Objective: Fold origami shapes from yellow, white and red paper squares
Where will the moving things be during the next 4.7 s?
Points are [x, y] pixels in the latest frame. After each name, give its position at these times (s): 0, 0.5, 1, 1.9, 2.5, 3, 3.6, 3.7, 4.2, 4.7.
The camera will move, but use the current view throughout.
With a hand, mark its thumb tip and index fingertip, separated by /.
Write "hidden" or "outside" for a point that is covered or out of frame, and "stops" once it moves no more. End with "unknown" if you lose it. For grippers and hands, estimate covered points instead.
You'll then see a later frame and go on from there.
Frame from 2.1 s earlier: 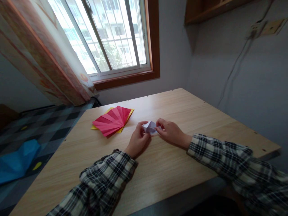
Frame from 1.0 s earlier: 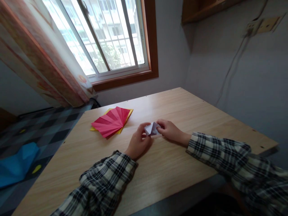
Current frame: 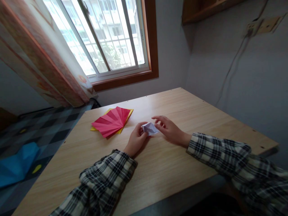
white origami boat: [150, 129] [148, 127] [147, 128] [147, 129] [146, 131] [146, 130] [146, 130] [147, 128] [151, 119] [169, 105]
left hand: [150, 132]/[149, 125] [148, 129]/[147, 123] [147, 127]/[146, 124] [145, 125]/[146, 125] [141, 127]/[146, 126] [142, 127]/[146, 125] [143, 127]/[145, 125] [144, 127]/[145, 123] [148, 128]/[141, 119] [147, 128]/[143, 119]
right hand: [155, 125]/[151, 120] [154, 132]/[154, 130] [153, 131]/[154, 132] [152, 132]/[154, 132] [151, 137]/[153, 137] [151, 136]/[154, 136] [152, 135]/[154, 135] [153, 132]/[154, 132] [159, 120]/[158, 121] [176, 106]/[174, 106]

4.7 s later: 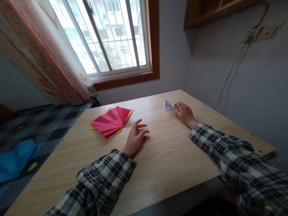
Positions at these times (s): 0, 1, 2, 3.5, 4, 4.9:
red paper square: [111, 121] [111, 121] [146, 115] [152, 120] [152, 112] [153, 122]
left hand: [147, 128]/[143, 120] [140, 131]/[142, 125] [147, 141]/[155, 130] [138, 127]/[138, 126] [133, 122]/[133, 121] [136, 123]/[139, 121]
right hand: [176, 107]/[174, 108] [183, 104]/[181, 99] [184, 104]/[182, 98] [167, 115]/[167, 117] [167, 113]/[166, 112] [166, 115]/[163, 112]

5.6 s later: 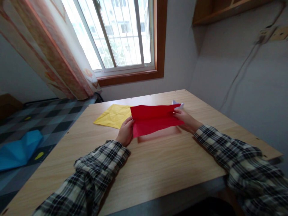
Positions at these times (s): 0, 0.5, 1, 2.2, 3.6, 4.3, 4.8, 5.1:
red paper square: [156, 119] [158, 127] [158, 131] [162, 141] [166, 156] [162, 150] [156, 139] [154, 135]
left hand: [137, 121]/[138, 118] [142, 122]/[137, 122] [142, 122]/[139, 117] [147, 125]/[147, 121] [151, 130]/[151, 136] [148, 125]/[147, 132] [141, 120]/[140, 124] [139, 118]/[138, 122]
right hand: [169, 114]/[167, 112] [170, 116]/[169, 115] [171, 113]/[170, 117] [161, 131]/[163, 135] [153, 134]/[156, 138] [154, 133]/[158, 137] [158, 129]/[163, 134] [160, 125]/[165, 130]

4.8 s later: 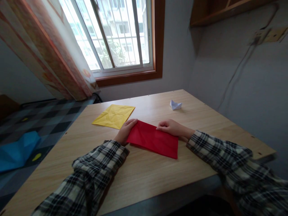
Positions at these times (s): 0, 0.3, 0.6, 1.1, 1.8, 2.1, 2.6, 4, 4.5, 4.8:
red paper square: [154, 139] [152, 134] [153, 130] [152, 127] [149, 126] [149, 126] [150, 122] [154, 136] [156, 142] [156, 144]
left hand: [140, 120]/[138, 124] [137, 118]/[137, 122] [136, 117]/[136, 121] [135, 117]/[136, 119] stops
right hand: [156, 129]/[161, 133] [159, 125]/[163, 130] [163, 119]/[169, 124] [170, 108]/[172, 112] [154, 137]/[146, 127] [158, 131]/[149, 122] [161, 120]/[157, 116] [163, 125]/[158, 121] [164, 127]/[158, 124] [166, 129]/[155, 124]

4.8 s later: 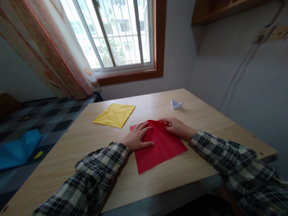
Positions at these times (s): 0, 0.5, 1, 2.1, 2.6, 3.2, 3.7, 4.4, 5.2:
left hand: [153, 144]/[153, 128] [153, 142]/[152, 129] [153, 140]/[153, 124] [153, 140]/[154, 127] [153, 140]/[154, 126] [153, 136]/[154, 129] stops
right hand: [167, 128]/[156, 123] [165, 130]/[155, 128] [164, 130]/[156, 131] [160, 134]/[154, 131] [160, 135]/[153, 132] [159, 137]/[153, 133] [159, 137]/[152, 133] [159, 135]/[153, 134] [160, 132]/[157, 136]

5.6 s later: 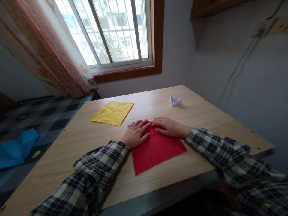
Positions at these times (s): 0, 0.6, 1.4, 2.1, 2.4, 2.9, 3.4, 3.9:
right hand: [156, 130]/[151, 128] [157, 128]/[153, 125] [163, 122]/[157, 116] [160, 126]/[152, 124] [159, 128]/[153, 127] [159, 128]/[153, 128] [158, 129]/[154, 131] [156, 133]/[150, 133]

